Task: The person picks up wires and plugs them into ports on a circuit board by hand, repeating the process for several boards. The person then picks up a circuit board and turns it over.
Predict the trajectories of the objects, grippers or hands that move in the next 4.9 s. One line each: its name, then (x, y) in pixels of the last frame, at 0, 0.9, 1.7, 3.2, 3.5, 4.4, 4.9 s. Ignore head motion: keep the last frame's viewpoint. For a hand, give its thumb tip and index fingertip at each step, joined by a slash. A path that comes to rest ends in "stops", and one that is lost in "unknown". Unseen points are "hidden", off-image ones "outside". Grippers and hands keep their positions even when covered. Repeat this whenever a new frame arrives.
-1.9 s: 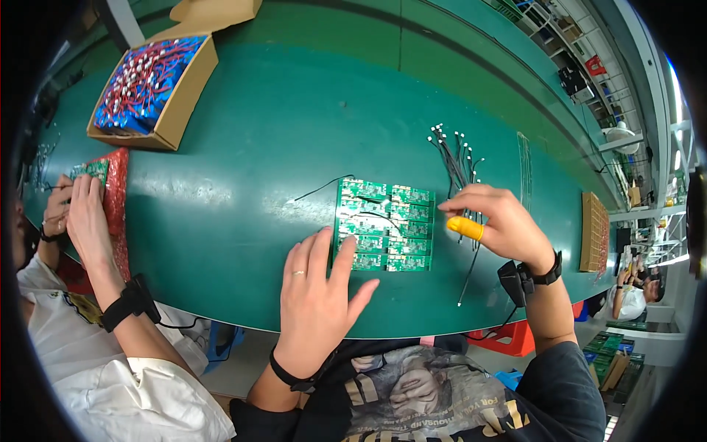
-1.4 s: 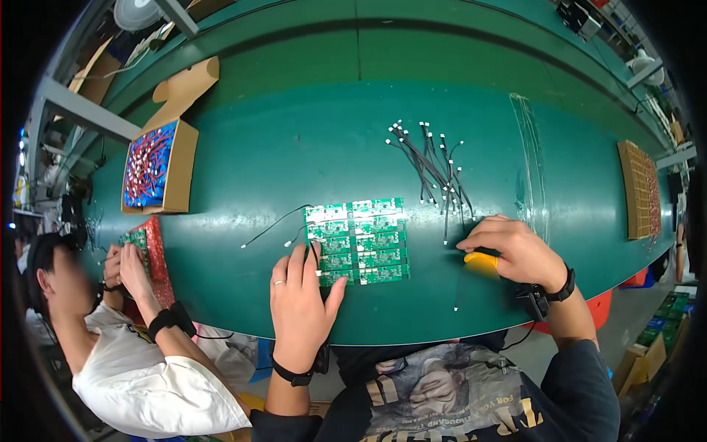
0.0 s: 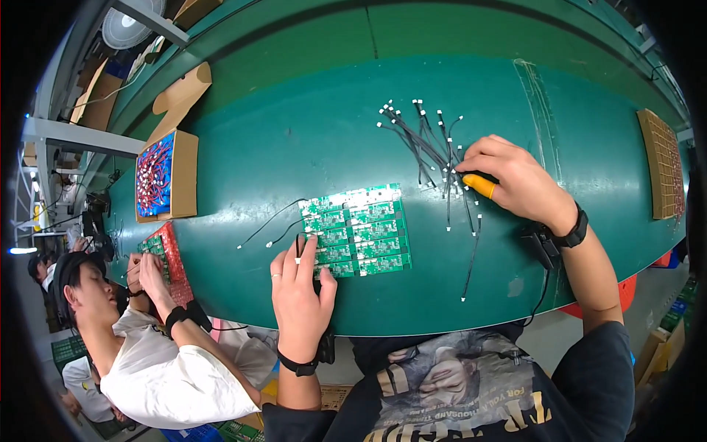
green circuit board panel: (356, 231) (356, 231) (247, 190) (247, 201) (242, 201) (340, 236) (339, 241)
left hand: (320, 272)/(311, 239) (345, 282)/(338, 249) (209, 218)/(213, 207) (205, 229)/(215, 215) (226, 228)/(215, 220) (337, 278)/(342, 268) (346, 294)/(346, 279)
right hand: (481, 179)/(462, 171) (471, 167)/(451, 148) (466, 158)/(455, 149) unknown

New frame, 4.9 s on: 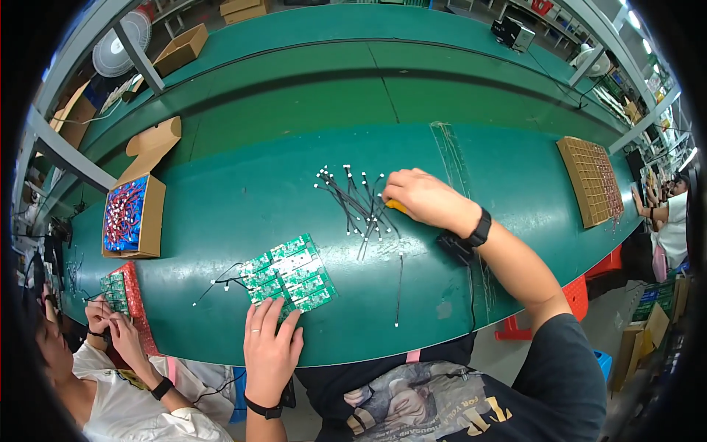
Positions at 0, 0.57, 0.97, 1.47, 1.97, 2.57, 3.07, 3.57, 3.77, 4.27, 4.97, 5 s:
green circuit board panel: (287, 277) (287, 277) (287, 277) (287, 277) (287, 277) (287, 274) (293, 265) (292, 266) (293, 266) (298, 265) (305, 259) (303, 260)
black wire with white connectors: hidden (413, 256) (391, 289) (370, 319) (341, 306) (304, 289) (302, 304) (300, 305) (299, 305) (298, 311) (301, 302) (304, 303)
left hand: (295, 330)/(294, 316) (324, 347)/(318, 333) (362, 339)/(361, 329) (365, 332)/(372, 329) (340, 346)/(336, 332) (308, 331)/(293, 309) (318, 332)/(303, 308) (314, 332)/(302, 309) unknown
right hand: (398, 204)/(388, 199) (443, 232)/(430, 218) (372, 319)/(358, 309) (392, 320)/(371, 309) (369, 319)/(358, 314) (294, 294)/(278, 290) (307, 293)/(286, 288) (309, 295)/(285, 290) (308, 295)/(284, 290) (309, 296)/(289, 290) (316, 296)/(296, 284) (317, 294)/(297, 284)

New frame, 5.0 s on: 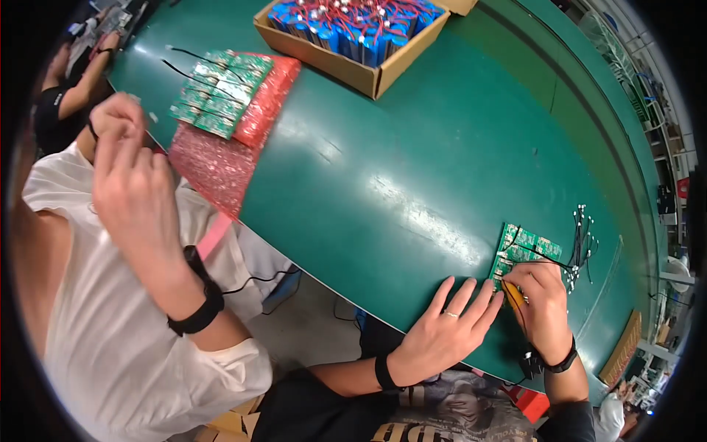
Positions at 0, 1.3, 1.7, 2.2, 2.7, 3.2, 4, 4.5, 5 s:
black wire with white connectors: (520, 308) (516, 311) (514, 309) (510, 307) (524, 311) (539, 314) stops
black wire with white connectors: hidden hidden hidden hidden hidden hidden hidden (624, 275) (575, 301)
right hand: (509, 296)/(507, 277) (491, 298)/(488, 283) (492, 300)/(490, 283) (490, 297)/(489, 278) (500, 295)/(499, 276) (552, 306)/(559, 294) (558, 289)/(558, 281) (630, 261)/(638, 254) (522, 324)/(515, 317)

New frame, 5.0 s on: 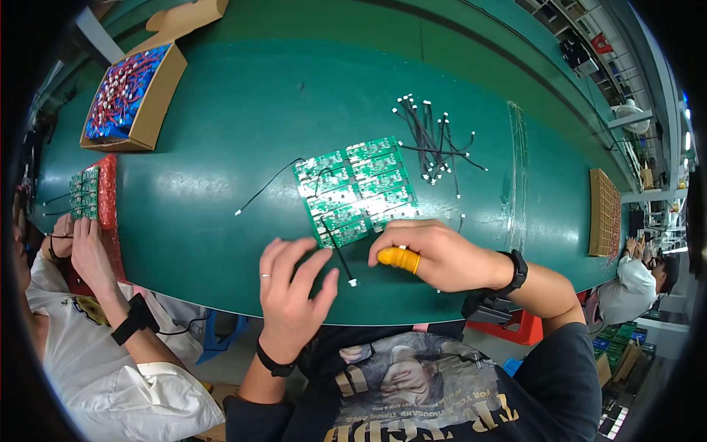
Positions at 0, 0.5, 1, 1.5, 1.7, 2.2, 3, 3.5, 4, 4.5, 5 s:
black wire with white connectors: (454, 205) (367, 275) (349, 271) (343, 264) (345, 242) (346, 252) (416, 253) (397, 231) (397, 241) (397, 236) (395, 250)
left hand: (328, 273)/(323, 252) (354, 282)/(350, 272) (308, 270)/(304, 265) (301, 264)/(300, 265) (303, 266)/(300, 266) (305, 272)/(303, 272) (340, 286)/(334, 261) (344, 282)/(339, 256) (346, 284)/(341, 256) (348, 283)/(347, 261) (353, 289)/(343, 264)
right hand: (384, 262)/(374, 257) (380, 287)/(362, 276) (404, 271)/(378, 262) (405, 281)/(382, 273) (404, 276)/(387, 270) (396, 236)/(382, 226) (382, 255)/(368, 243) (366, 246)/(352, 235) (369, 248)/(352, 236) stops

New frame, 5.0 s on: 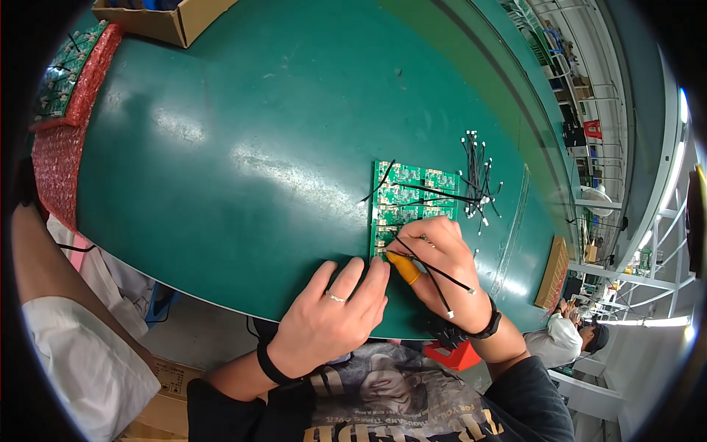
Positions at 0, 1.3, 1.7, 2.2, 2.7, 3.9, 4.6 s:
green circuit board panel: (414, 210) (412, 213) (412, 213) (412, 213) (412, 213) (400, 210) (377, 228)
black wire with white connectors: (433, 269) (422, 277) stops
black wire with white connectors: (461, 298) (461, 298) (461, 298) (480, 291) (498, 268) (494, 202) (469, 169)
left hand: (376, 298)/(376, 270) (357, 293)/(369, 273) (337, 285)/(350, 273) (337, 286)/(353, 281) (410, 307)/(419, 295) (415, 288)/(432, 268) (386, 326)/(390, 284)
right hand: (402, 264)/(396, 245) (463, 277)/(460, 261) (462, 286)/(459, 274) (471, 275)/(467, 268) (463, 288)/(462, 287) (467, 217)/(464, 207) (429, 182)/(430, 175)

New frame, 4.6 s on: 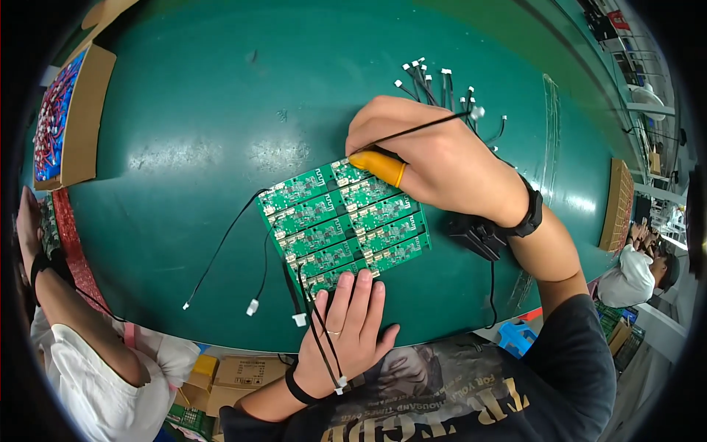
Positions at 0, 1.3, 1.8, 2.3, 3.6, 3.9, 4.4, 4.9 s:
black wire with white connectors: (411, 130) (407, 164) (403, 168) (394, 162) (361, 167) (361, 167) (361, 167) hidden
black wire with white connectors: hidden hidden hidden hidden (462, 160) (496, 201) (482, 204) (535, 194)
left hand: (386, 327)/(374, 286) (396, 329)/(391, 288) (396, 328)/(393, 289) (394, 328)/(390, 289) (375, 314)/(378, 278) (374, 313)/(376, 278) (369, 309)/(365, 274) (378, 309)/(377, 274)
right hand: (369, 163)/(360, 157) (377, 169)/(363, 155) (377, 167)/(362, 153) (378, 170)/(364, 153) (482, 165)/(476, 157) (494, 234)/(485, 230) (520, 175)/(511, 162) (535, 180)/(536, 174)

